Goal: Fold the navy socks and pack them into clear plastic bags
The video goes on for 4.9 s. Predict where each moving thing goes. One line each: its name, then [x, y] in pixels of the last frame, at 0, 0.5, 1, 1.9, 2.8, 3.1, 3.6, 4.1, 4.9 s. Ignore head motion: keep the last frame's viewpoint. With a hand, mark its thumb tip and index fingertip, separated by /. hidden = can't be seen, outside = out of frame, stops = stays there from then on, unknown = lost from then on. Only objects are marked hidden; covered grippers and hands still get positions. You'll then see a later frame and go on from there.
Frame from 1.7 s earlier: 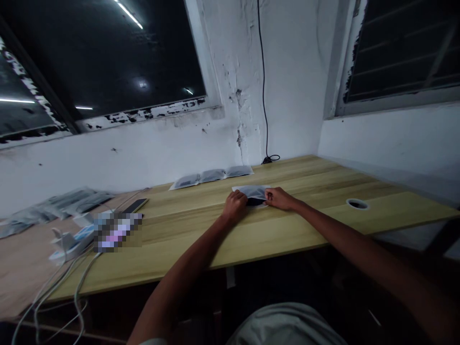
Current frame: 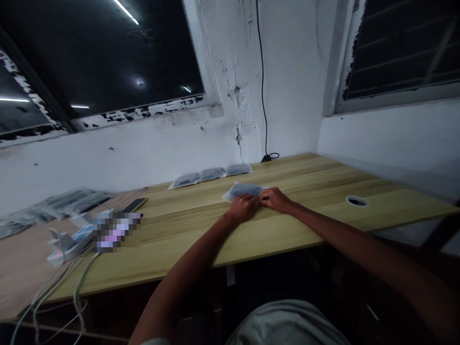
clear plastic bag with navy socks: [244, 192] [251, 184] [251, 186] [251, 186] [251, 185] [252, 186] [253, 187] [255, 187] [257, 188]
left hand: [256, 205]/[256, 204] [232, 190]/[233, 192] [229, 199]/[224, 196] [236, 199]/[235, 198] [253, 205]/[252, 203] [255, 206]/[253, 205] [255, 207]/[253, 207] stops
right hand: [258, 201]/[258, 203] [266, 181]/[268, 183] unknown

